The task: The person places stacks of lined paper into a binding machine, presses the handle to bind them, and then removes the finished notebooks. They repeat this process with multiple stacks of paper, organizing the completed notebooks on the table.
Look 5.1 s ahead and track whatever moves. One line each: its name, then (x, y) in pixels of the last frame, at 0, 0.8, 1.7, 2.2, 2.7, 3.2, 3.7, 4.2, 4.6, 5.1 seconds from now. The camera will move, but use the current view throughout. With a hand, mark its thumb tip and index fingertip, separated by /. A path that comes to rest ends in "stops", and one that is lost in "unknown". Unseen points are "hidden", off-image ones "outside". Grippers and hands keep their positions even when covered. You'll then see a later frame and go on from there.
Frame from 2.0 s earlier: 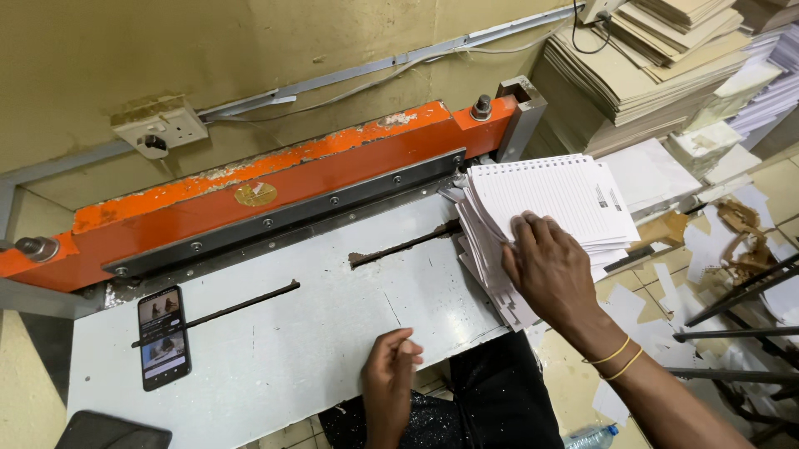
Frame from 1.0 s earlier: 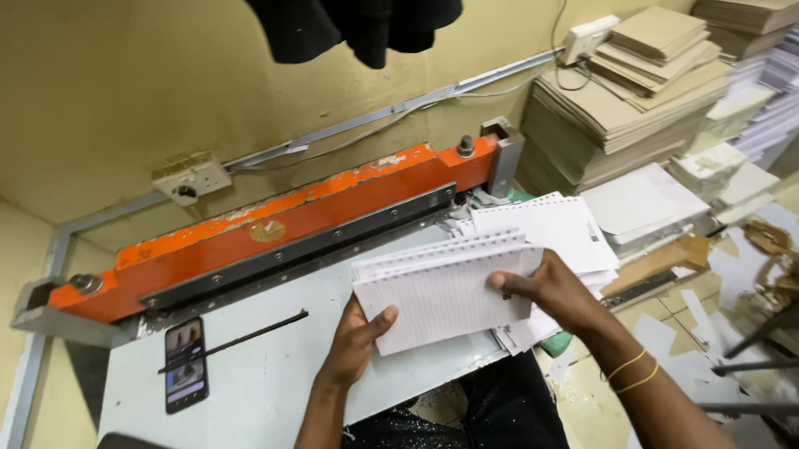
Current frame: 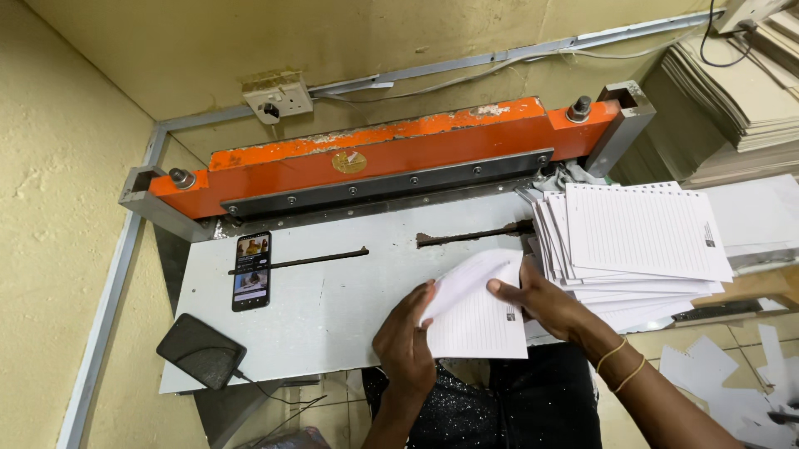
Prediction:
stack of punched lined paper: (477, 306) (459, 290) (429, 344) (335, 314) stops
stack of punched lined paper: (647, 232) (647, 232) (647, 232) (647, 232) (647, 232) (650, 225) (641, 226) (560, 280) (458, 273) (460, 278)
left hand: (418, 313)/(427, 291) (426, 309)/(404, 283) (415, 384)/(419, 364) (306, 335)/(299, 327) (331, 336)/(324, 308) (552, 266)/(554, 256) (596, 216)/(553, 217) (516, 280)/(496, 236) (432, 304)/(382, 263) (434, 313)/(404, 247)
right hand: (488, 286)/(501, 259) (483, 312)/(519, 335) (517, 374)/(483, 350) (559, 300)/(587, 245) (582, 274)/(588, 240) (592, 272)/(580, 234) (586, 278)/(581, 235) (656, 283)/(627, 237) (502, 302)/(502, 233) (491, 303)/(502, 229)

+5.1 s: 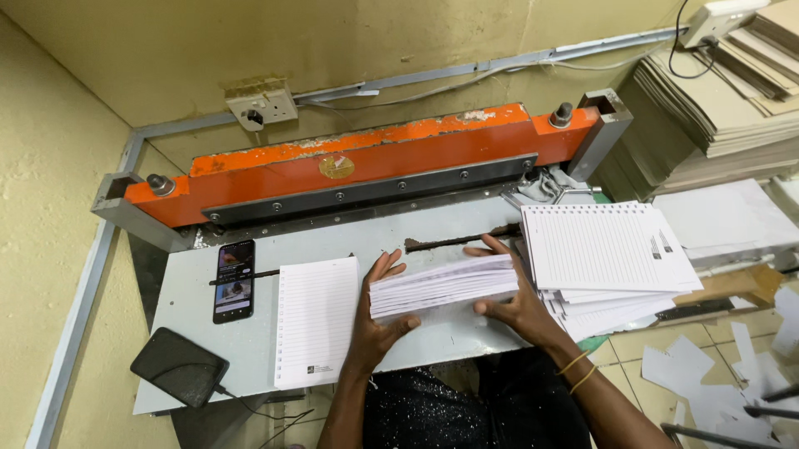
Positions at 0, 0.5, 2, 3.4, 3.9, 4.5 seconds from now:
stack of punched lined paper: (443, 286) (440, 291) (437, 287) (460, 299) (469, 320) (458, 365)
left hand: (418, 321)/(386, 255) (418, 324)/(383, 259) (403, 286)/(378, 262) (425, 313)/(393, 268) (433, 331)/(418, 302) (433, 400)/(426, 370)
right hand: (474, 309)/(483, 236) (478, 308)/(491, 237) (471, 308)/(478, 261) (482, 324)/(501, 271) (496, 347)/(513, 312) (527, 378)/(495, 382)

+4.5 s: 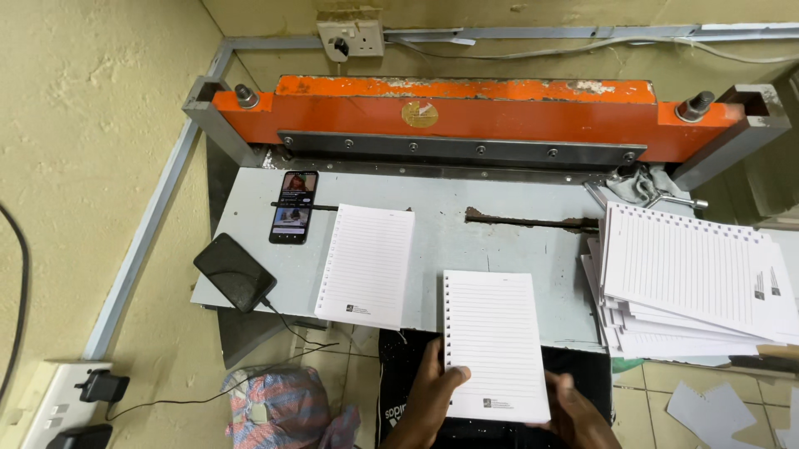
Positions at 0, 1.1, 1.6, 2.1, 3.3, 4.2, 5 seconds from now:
stack of punched lined paper: (494, 344) (370, 264) stops
stack of punched lined paper: (693, 268) (693, 268) (696, 265) (700, 262) (566, 264) (499, 266) (531, 285)
left hand: (464, 370)/(462, 340) (330, 262)/(321, 235) (591, 275)/(586, 267) (615, 253)/(611, 252) (511, 283)/(496, 240) (464, 248)/(439, 231) (459, 293)/(472, 261)
right hand: (564, 377)/(524, 370) (612, 305)/(645, 265) (631, 306)/(642, 262) (641, 291)/(656, 258) (617, 282)/(617, 263) (537, 309)/(546, 260) (560, 282)/(586, 250)

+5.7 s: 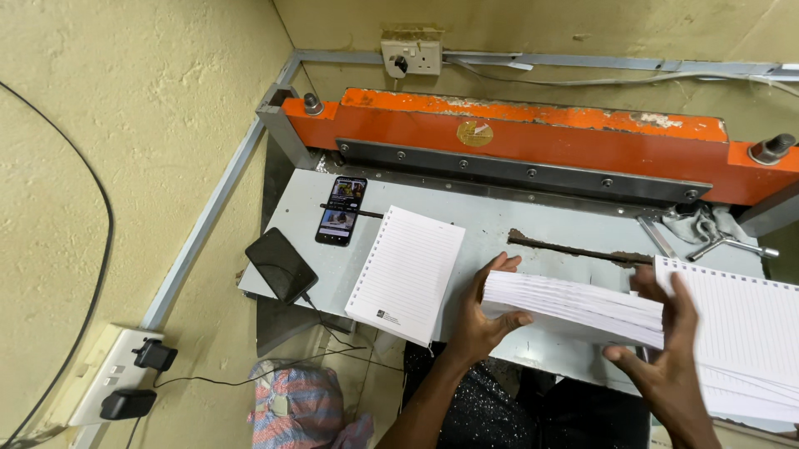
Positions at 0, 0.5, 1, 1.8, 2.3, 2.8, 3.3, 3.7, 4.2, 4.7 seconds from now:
stack of punched lined paper: (574, 308) (570, 322) (574, 309) (566, 311) (579, 331) (577, 308) (570, 336) (542, 371) (432, 269) (404, 269)
left hand: (531, 318)/(504, 254) (527, 333)/(501, 257) (527, 318)/(510, 261) (520, 304)/(506, 273) (510, 324)/(529, 302) (538, 309)/(509, 289) (481, 319)/(493, 304) (506, 392)/(509, 373) (380, 280)/(382, 251) (358, 253)/(354, 259)
right hand: (602, 348)/(675, 276) (513, 353)/(520, 287) (623, 344)/(706, 261) (593, 335)/(614, 307) (598, 328)/(620, 331) (593, 331)/(634, 379) (586, 371)/(601, 354) (633, 439)/(623, 425) (449, 315)/(450, 308) (622, 345)/(700, 321)

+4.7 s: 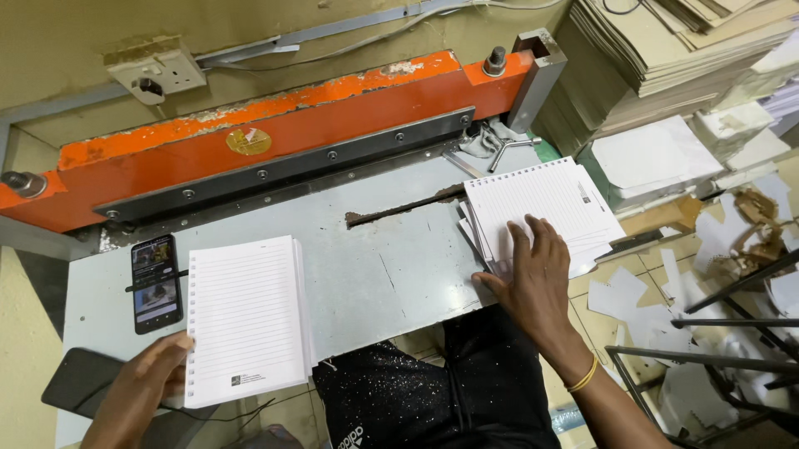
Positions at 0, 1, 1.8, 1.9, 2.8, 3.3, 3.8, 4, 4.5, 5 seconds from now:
stack of punched lined paper: (544, 215) (535, 214) (418, 245) (419, 245) (395, 275) (391, 289) (413, 281) (405, 269) (415, 269) (417, 330)
left hand: (187, 330)/(194, 333) (503, 223)/(483, 215) (400, 285)/(339, 221) (397, 285)/(330, 222) (363, 250)/(353, 223) (330, 279)/(319, 267) (332, 324)/(344, 286) (348, 306)/(308, 254) (394, 295)/(359, 267) (405, 369)/(402, 347)
right hand: (473, 275)/(513, 226) (559, 222)/(610, 176) (446, 277)/(456, 188) (459, 271)/(470, 177) (458, 315)/(430, 276) (439, 309)/(437, 259) (451, 269)/(473, 218) (443, 281)/(462, 211) (442, 290)/(452, 258) (499, 363)/(474, 339)

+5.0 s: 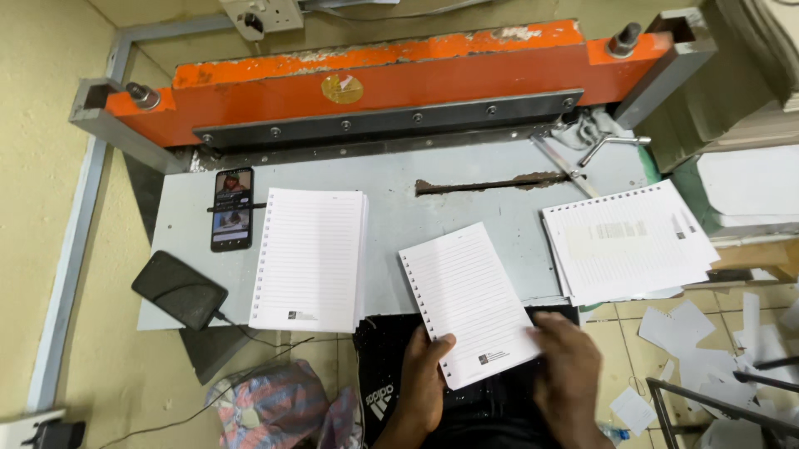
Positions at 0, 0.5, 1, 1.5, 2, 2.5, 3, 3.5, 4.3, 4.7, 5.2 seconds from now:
stack of punched lined paper: (471, 304) (374, 276) (300, 256) stops
stack of punched lined paper: (627, 241) (627, 241) (627, 241) (625, 259) (579, 300) (523, 247) (475, 254) (466, 262) (501, 230) (504, 238) (490, 287)
left hand: (451, 339)/(450, 317) (328, 322)/(305, 272) (264, 277)/(270, 256) (504, 304)/(501, 281) (524, 270)/(510, 242) (488, 259)/(468, 233) (466, 226)/(432, 205) (437, 233)/(413, 216) (473, 247)/(449, 218) (478, 258)/(451, 236) (442, 268)/(466, 243)
right hand: (549, 359)/(529, 329) (430, 332)/(425, 322) (594, 204)/(614, 182) (658, 263)/(673, 262) (592, 311)/(614, 299) (536, 263)/(575, 226) (525, 296)/(517, 251) (511, 300)/(511, 252) (513, 265)/(550, 240) (513, 268)/(544, 258) (518, 301)/(519, 302)

